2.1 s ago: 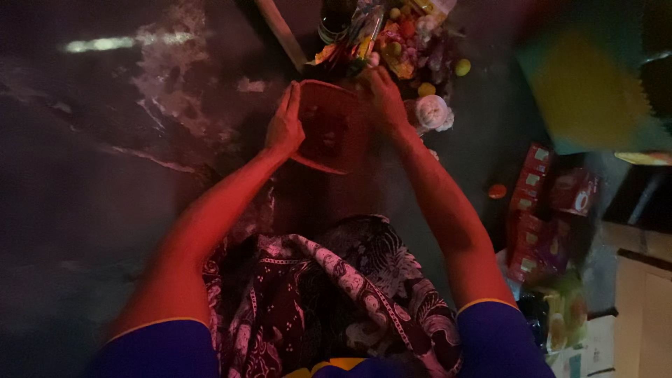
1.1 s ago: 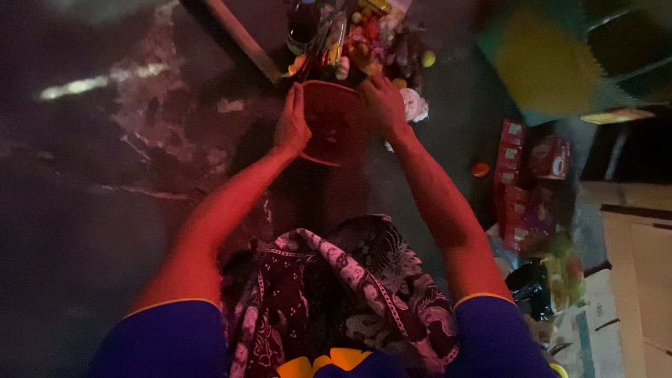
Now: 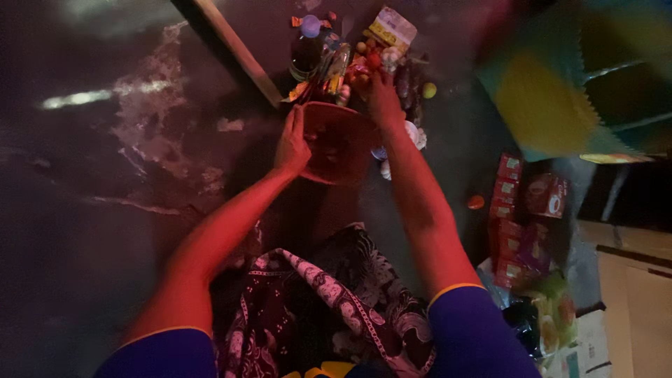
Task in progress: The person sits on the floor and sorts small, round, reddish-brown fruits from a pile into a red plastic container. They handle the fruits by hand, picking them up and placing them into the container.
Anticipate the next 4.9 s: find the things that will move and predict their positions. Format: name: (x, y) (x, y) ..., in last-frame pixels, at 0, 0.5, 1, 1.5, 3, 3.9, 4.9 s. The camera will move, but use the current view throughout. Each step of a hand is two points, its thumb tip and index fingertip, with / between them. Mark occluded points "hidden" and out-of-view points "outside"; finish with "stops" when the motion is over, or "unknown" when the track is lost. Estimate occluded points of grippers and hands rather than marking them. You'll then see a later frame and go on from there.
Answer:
right hand: (371, 92)/(372, 70) (370, 84)/(372, 72) (330, 129)/(331, 119) (339, 134)/(336, 122) (370, 89)/(367, 65) (333, 132)/(335, 124) (373, 84)/(365, 65)

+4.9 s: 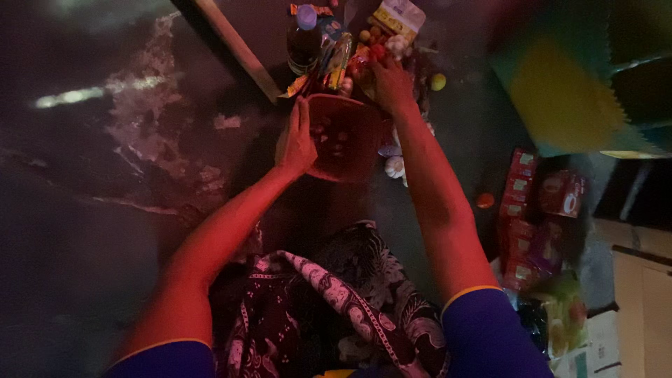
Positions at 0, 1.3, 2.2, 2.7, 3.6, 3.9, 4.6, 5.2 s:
right hand: (379, 74)/(371, 55) (391, 78)/(388, 66) (383, 85)/(385, 76) (345, 113)/(347, 102) (353, 100)/(355, 95) (383, 83)/(381, 63) (383, 72)/(383, 59) (379, 72)/(379, 67)

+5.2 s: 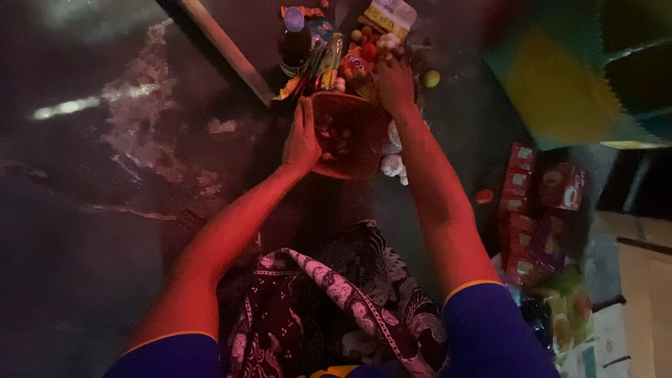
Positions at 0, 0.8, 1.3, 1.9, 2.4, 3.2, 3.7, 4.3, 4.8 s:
dark purple eggplant: hidden hidden (409, 71) (419, 71) (424, 80) stops
small white plastic bag: (396, 133) (396, 133) (396, 133) (396, 133) (396, 133) (423, 145) (436, 138) stops
right hand: (378, 72)/(377, 68) (374, 95)/(368, 80) (399, 85)/(393, 69) (420, 89)/(422, 87) (386, 102)/(395, 97) (402, 138)/(410, 123) (400, 111)/(400, 113) (384, 110)/(383, 100) (386, 99)/(388, 92)

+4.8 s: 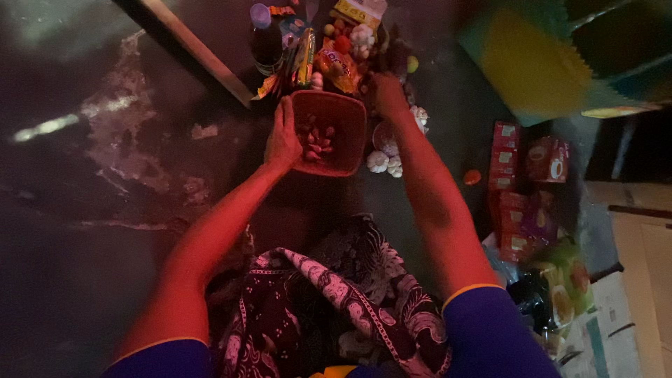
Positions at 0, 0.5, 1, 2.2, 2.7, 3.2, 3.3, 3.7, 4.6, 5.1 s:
right hand: (366, 86)/(369, 78) (346, 106)/(342, 96) (363, 95)/(367, 87) (334, 112)/(329, 100) (359, 81)/(358, 75) (360, 91)/(363, 87) (358, 91)/(361, 85) (360, 96)/(363, 94) (344, 101)/(346, 95) (374, 108)/(374, 107)

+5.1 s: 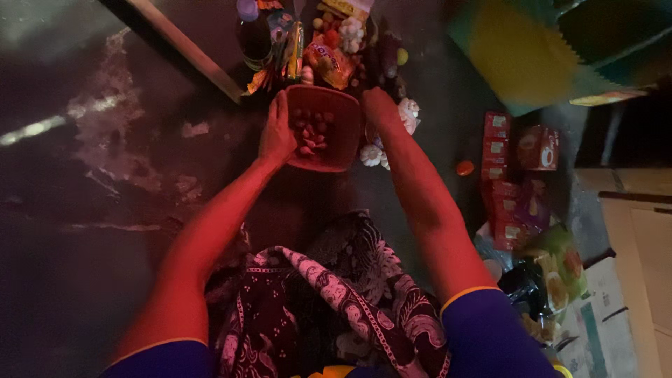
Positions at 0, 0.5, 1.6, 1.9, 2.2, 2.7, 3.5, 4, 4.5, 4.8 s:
red plastic container: (321, 128) (324, 127) (324, 125) (327, 125) (326, 123) (327, 124) (332, 119) stops
left hand: (291, 127)/(280, 89) (288, 127)/(281, 87) (291, 125)/(284, 85) (288, 122)/(285, 83) (288, 122)/(284, 84) (295, 131)/(285, 84) (295, 116)/(291, 78) stops
right hand: (366, 101)/(367, 100) (365, 99)/(366, 98) (362, 71)/(366, 68) (358, 84)/(358, 81) (358, 87)/(354, 81) (364, 71)/(364, 65) (360, 62)/(361, 53) (359, 63)/(354, 50) (353, 71)/(356, 57) (355, 74)/(347, 60)

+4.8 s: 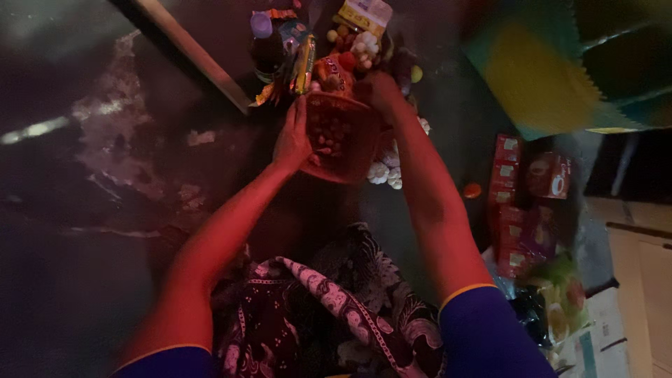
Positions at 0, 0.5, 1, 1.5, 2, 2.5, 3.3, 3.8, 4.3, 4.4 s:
left hand: (305, 133)/(301, 96) (304, 136)/(300, 97) (303, 134)/(304, 95) (303, 132)/(304, 95) (315, 146)/(302, 96) (305, 133)/(305, 96) (306, 133)/(306, 96) (308, 132)/(305, 93) (319, 134)/(305, 92) (319, 130)/(307, 91)
right hand: (363, 91)/(356, 78) (362, 76)/(367, 67) (344, 110)/(344, 102) (377, 85)/(377, 79) (370, 89)/(373, 87) (376, 89)/(376, 83) (351, 97)/(350, 92) (374, 79)/(375, 72) (375, 82)/(366, 76) (375, 84)/(368, 80)

